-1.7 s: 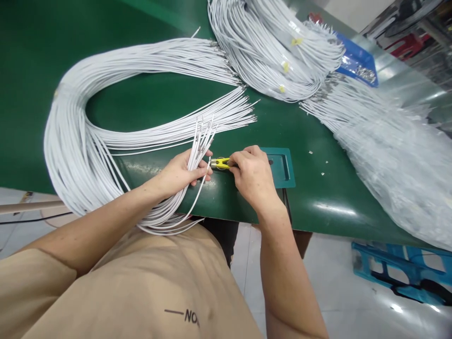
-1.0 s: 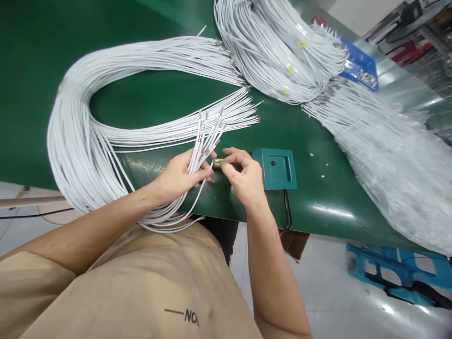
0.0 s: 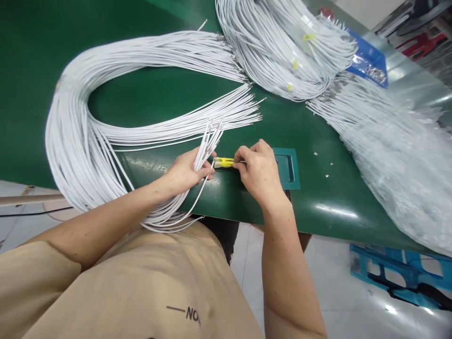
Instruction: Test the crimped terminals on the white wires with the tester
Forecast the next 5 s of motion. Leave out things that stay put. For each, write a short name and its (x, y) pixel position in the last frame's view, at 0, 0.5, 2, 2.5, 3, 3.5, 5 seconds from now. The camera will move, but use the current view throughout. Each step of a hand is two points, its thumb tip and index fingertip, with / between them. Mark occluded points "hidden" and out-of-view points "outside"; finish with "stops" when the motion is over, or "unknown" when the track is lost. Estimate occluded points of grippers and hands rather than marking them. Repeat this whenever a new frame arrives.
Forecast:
bunch of white wires with crimped terminals: (199, 162) (193, 163) (187, 169) (185, 168) (190, 168) (196, 164) (192, 169)
left hand: (215, 171)/(215, 156) (212, 170)/(212, 153) (209, 175)/(201, 171) (206, 174)/(201, 169) (213, 175)/(218, 161) (217, 169)/(214, 156) (210, 178)/(212, 173)
right hand: (240, 160)/(235, 161) (193, 199)/(193, 203) (218, 157)/(211, 163) (217, 165)/(209, 164) (217, 169)/(211, 174) (238, 164)/(231, 160) (221, 156)/(219, 159)

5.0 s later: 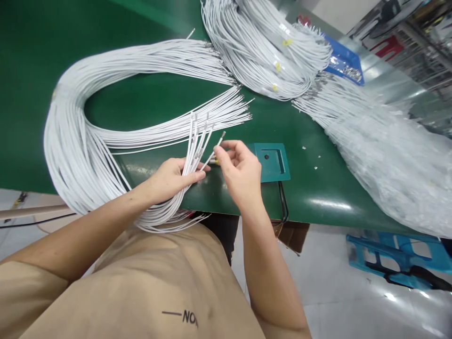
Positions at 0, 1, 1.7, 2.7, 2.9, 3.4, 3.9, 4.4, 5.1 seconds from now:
bunch of white wires with crimped terminals: (189, 167) (180, 162) (184, 163) (191, 160) (193, 160) (196, 161) (187, 160) (185, 163) (186, 165)
left hand: (207, 173)/(208, 169) (204, 163)/(191, 162) (205, 169)/(192, 166) (210, 163)/(211, 153) (212, 162)/(211, 153) (210, 165)/(211, 155) (207, 163)/(205, 150) (204, 167)/(205, 163) (207, 170)/(206, 155)
right hand: (215, 151)/(214, 155) (210, 156)/(203, 156) (209, 149)/(206, 162) (225, 159)/(221, 154) (231, 161)/(228, 162) (233, 157)/(229, 160) (190, 190)/(190, 196) (185, 206)/(191, 213) (205, 158)/(205, 162)

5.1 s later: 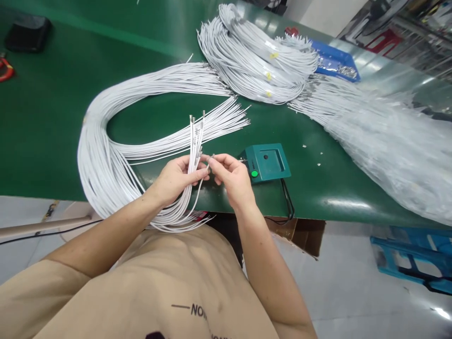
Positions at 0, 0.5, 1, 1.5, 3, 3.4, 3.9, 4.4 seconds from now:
left hand: (210, 170)/(210, 158) (210, 169)/(200, 162) (212, 171)/(199, 164) (207, 171)/(198, 165) (215, 165)/(212, 157) (216, 168)/(212, 160) (210, 167)/(209, 158) (207, 172)/(209, 171)
right hand: (208, 160)/(209, 164) (211, 161)/(211, 167) (210, 159)/(207, 162) (213, 155)/(209, 161) (232, 163)/(228, 163) (235, 161)/(230, 164) (199, 191)/(198, 195) (205, 169)/(206, 174)

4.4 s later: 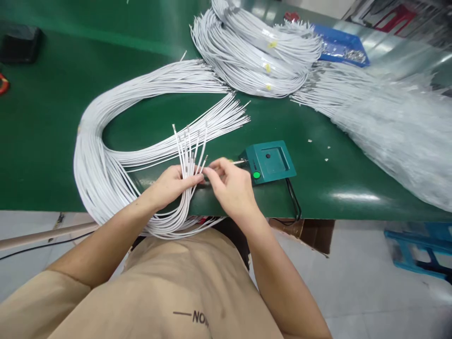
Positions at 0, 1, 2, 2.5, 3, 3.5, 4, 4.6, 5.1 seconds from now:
bunch of white wires with crimped terminals: (188, 173) (184, 174) (186, 173) (195, 171) (199, 170) (191, 171) (186, 173) (193, 181) (180, 171)
left hand: (205, 177)/(207, 175) (206, 176)/(195, 172) (205, 175)/(208, 159) (214, 172)/(212, 161) (215, 174)/(212, 162) (210, 170)/(207, 159) (207, 177)/(206, 172) (208, 183)/(211, 180) (199, 170)/(196, 160)
right hand: (203, 175)/(204, 179) (211, 154)/(203, 161) (209, 169)/(203, 174) (233, 163)/(228, 165) (236, 162)/(229, 165) (226, 159)/(220, 160) (211, 160)/(209, 162) (214, 165)/(215, 174) (196, 181)/(198, 189)

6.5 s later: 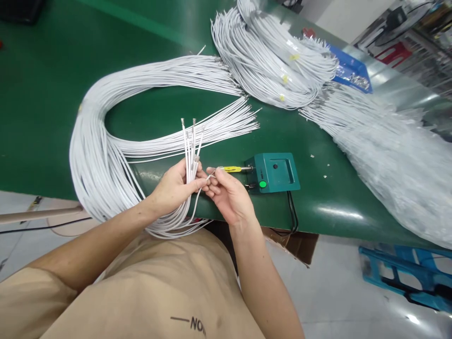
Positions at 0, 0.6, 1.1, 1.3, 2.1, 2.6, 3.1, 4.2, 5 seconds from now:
bunch of white wires with crimped terminals: (191, 176) (199, 174) (203, 172) (204, 171) (197, 175) (201, 188) (191, 195) (194, 191) (202, 173)
left hand: (208, 180)/(202, 170) (216, 179)/(217, 166) (223, 175)/(219, 164) (221, 176)/(217, 164) (216, 180)/(213, 173) (216, 194)/(214, 190) (218, 204)/(202, 196) (218, 198)/(218, 173) (221, 178)/(218, 164)
right hand: (217, 168)/(208, 171) (222, 175)/(217, 177) (244, 171)/(238, 174) (246, 168)/(239, 171) (195, 212)/(193, 216) (217, 181)/(218, 180) (223, 194)/(218, 195) (219, 184)/(214, 186) (239, 171)/(232, 168)

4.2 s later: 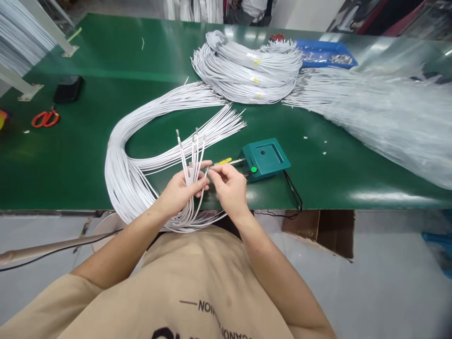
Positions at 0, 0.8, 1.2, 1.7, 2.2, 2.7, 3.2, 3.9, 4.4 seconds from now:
bunch of white wires with crimped terminals: (191, 179) (200, 170) (204, 171) (196, 171) (196, 174) (193, 172) stops
left hand: (210, 179)/(209, 163) (216, 169)/(213, 161) (216, 171)/(216, 166) (211, 171)/(210, 165) (209, 174)/(211, 171) (207, 171)/(207, 165) (209, 170)/(202, 169) (207, 170)/(198, 169) (207, 169)/(202, 163)
right hand: (210, 170)/(208, 174) (231, 162)/(226, 162) (230, 161)/(226, 163) (202, 189)/(203, 192) (209, 168)/(212, 174) (204, 160)/(208, 163) (210, 159)/(208, 164) (211, 155)/(207, 160) (209, 162)/(209, 164)

